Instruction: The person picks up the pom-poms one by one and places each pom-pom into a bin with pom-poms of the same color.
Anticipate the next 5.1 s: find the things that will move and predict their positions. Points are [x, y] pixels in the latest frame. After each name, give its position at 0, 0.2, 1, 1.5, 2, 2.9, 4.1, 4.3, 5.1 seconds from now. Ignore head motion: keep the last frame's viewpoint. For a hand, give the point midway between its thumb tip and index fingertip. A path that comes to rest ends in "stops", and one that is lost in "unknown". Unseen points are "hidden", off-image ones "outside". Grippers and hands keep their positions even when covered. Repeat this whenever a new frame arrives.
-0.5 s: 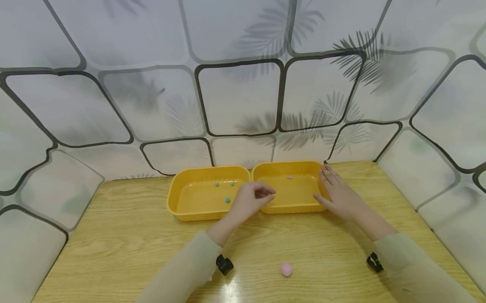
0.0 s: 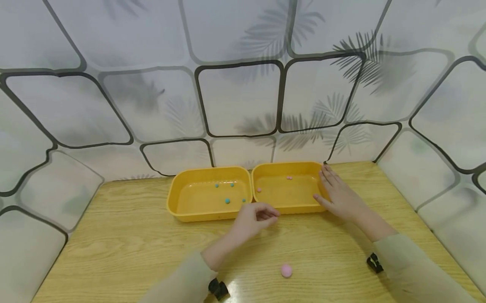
large pink pom-pom: [286, 271] [286, 271] [286, 271] [286, 271] [287, 271] [288, 265] [291, 231] [292, 220] [286, 189]
left hand: [278, 217] [281, 227] [286, 254] [289, 266] [289, 270] [291, 265] [293, 229] [295, 218] [288, 189]

